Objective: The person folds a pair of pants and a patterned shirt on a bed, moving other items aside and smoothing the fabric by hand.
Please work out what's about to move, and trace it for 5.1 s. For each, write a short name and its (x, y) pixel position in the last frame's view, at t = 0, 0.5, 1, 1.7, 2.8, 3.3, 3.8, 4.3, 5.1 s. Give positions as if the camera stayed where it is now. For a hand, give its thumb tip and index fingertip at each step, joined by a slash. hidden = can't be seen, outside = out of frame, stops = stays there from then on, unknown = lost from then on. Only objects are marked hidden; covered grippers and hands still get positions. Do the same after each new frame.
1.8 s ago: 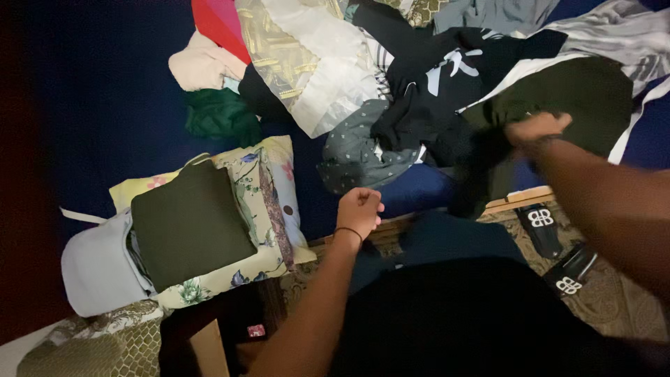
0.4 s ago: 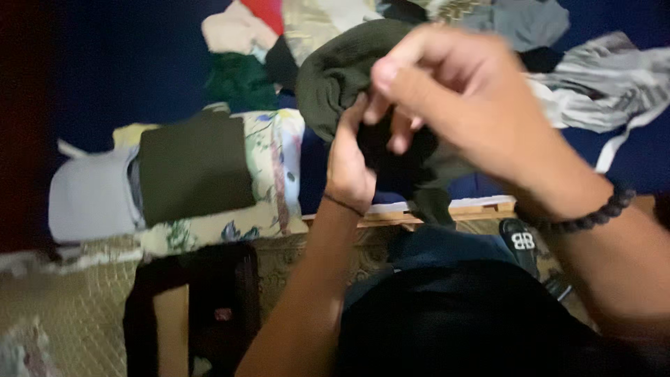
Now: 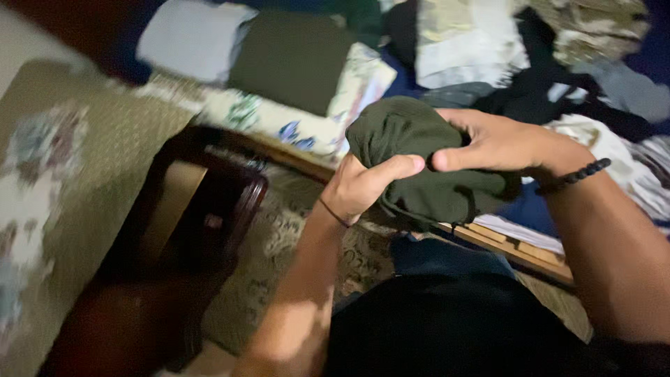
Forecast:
dark olive green shorts: (429, 173) (353, 176) (252, 190) (216, 244) (159, 274) (175, 277) (151, 273) (124, 314) (109, 283)
left hand: (411, 156)/(419, 138) (330, 197)/(313, 176) (178, 226)/(151, 224) (162, 286)/(157, 279) outside outside outside outside outside
right hand: (433, 160)/(411, 122) (337, 161)/(320, 152) (263, 114)/(272, 106) (238, 174)/(236, 151) (255, 248)/(257, 236) (280, 169)/(284, 138) (202, 107)/(211, 100) (214, 157)/(217, 149) (164, 63)/(169, 53)

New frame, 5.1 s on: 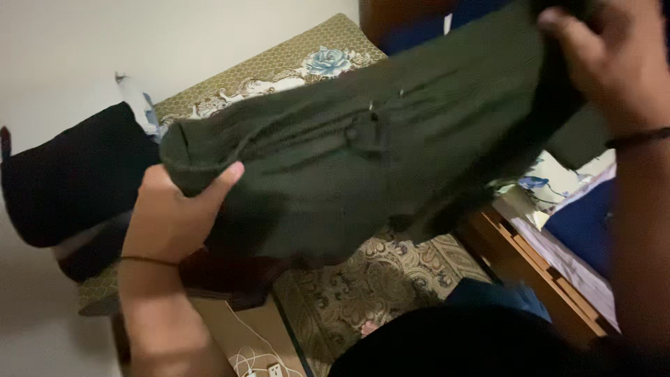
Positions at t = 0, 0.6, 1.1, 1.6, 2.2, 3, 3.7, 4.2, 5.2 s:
dark olive green shorts: (382, 162) (333, 169) (274, 124) (286, 142) (301, 134) (293, 129) (297, 125) (289, 129) (289, 129)
left hand: (237, 174)/(222, 165) (164, 219)/(131, 210) (231, 153)/(199, 140) (278, 181)/(274, 186) (301, 161)/(297, 167) (348, 154)/(353, 131) (357, 142)/(356, 141) (303, 135)/(284, 128) (184, 163)/(160, 168)
right hand: (544, 32)/(544, 27) (443, 25)/(448, 33) (345, 62)/(353, 75) (405, 144)/(414, 136) (443, 109)/(443, 115) (422, 119)/(423, 122) (427, 94)/(432, 93) (364, 127)/(371, 105) (324, 144)/(334, 125)

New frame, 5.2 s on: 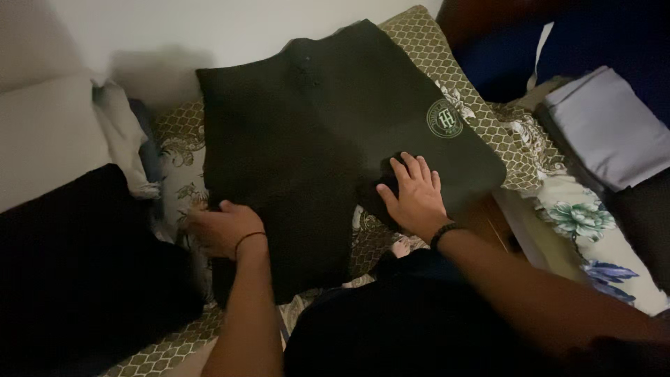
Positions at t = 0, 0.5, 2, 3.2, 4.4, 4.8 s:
dark olive green shorts: (330, 152) (330, 152) (360, 144) (359, 138) (362, 135) (359, 131)
left hand: (218, 203)/(193, 210) (249, 240)/(221, 247) (263, 289)/(257, 291) (410, 194)/(397, 202) (413, 202)/(413, 184) (458, 203)/(442, 205)
right hand: (380, 189)/(395, 160) (381, 197)/(380, 191) (376, 240)/(381, 233) (429, 211)/(427, 217) (452, 216)/(450, 224) (479, 187)/(473, 190)

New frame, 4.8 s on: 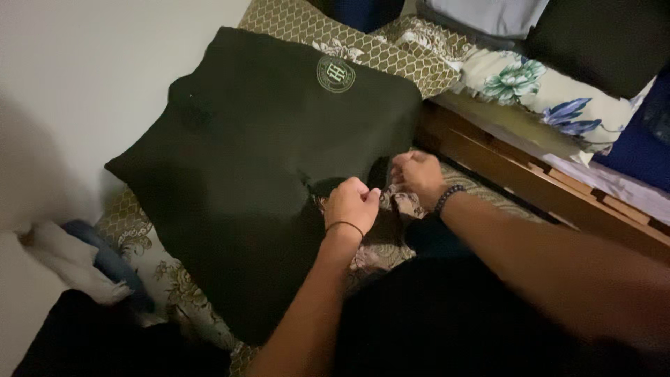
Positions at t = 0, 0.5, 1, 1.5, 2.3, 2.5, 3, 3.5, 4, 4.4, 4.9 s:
dark olive green shorts: (267, 162) (276, 150) (283, 155) (283, 143) (261, 147) (273, 151) (277, 158) (259, 161) (239, 175) stops
left hand: (377, 190)/(366, 197) (321, 87)/(329, 84) (282, 62)/(297, 56) (295, 50)/(301, 50) (280, 119)/(272, 110) (294, 154)/(282, 142) (359, 183)/(360, 180) (352, 198)/(353, 202) (279, 202)/(281, 208) (247, 229)/(211, 225) (244, 203)/(214, 198)
right hand: (399, 158)/(396, 163) (401, 70)/(395, 63) (383, 91)/(389, 86) (393, 90)/(397, 89) (403, 91)/(409, 82) (396, 120)/(399, 113) (405, 183)/(411, 181) (400, 173)/(403, 178) (326, 162)/(338, 171) (317, 155)/(309, 117) (277, 202)/(273, 155)

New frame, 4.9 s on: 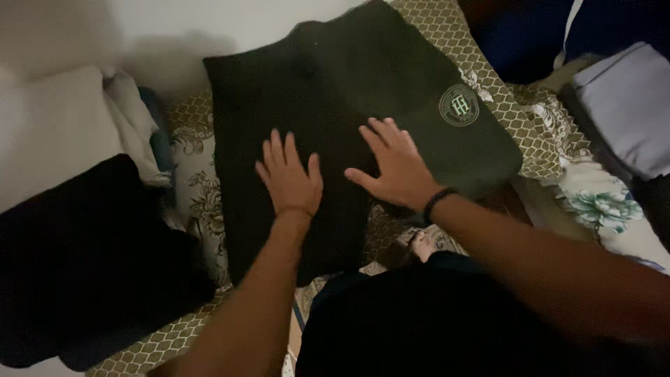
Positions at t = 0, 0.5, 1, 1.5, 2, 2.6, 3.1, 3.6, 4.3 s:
left hand: (311, 156)/(285, 135) (280, 117)/(249, 95) (287, 93)/(254, 66) (261, 100)/(232, 75) (266, 94)/(234, 69) (269, 92)/(239, 63) stops
right hand: (349, 174)/(367, 127) (337, 186)/(348, 144) (335, 191)/(346, 143) (336, 197)/(344, 150) (396, 90)/(401, 65) (404, 37)/(411, 22) (407, 32)/(416, 34) (408, 46)/(425, 48) (425, 40)/(441, 39)

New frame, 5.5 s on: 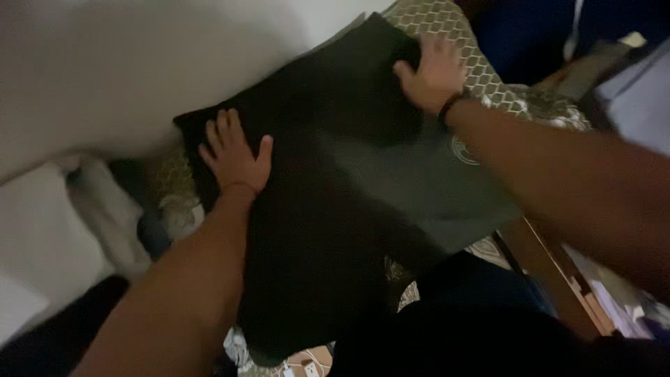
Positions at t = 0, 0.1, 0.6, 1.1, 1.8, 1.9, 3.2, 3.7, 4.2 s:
dark olive green shorts: (340, 183) (340, 183) (379, 203) (404, 268) outside outside hidden outside outside
left hand: (266, 136)/(230, 111) (256, 132)/(230, 118) (212, 154)/(195, 161) (270, 144)/(267, 148) (603, 245)/(539, 229) outside/(621, 255) outside outside outside
right hand: (399, 67)/(426, 32) (406, 54)/(433, 13) (404, 45)/(411, 25) (462, 68)/(464, 67) (624, 176)/(612, 164) outside unknown

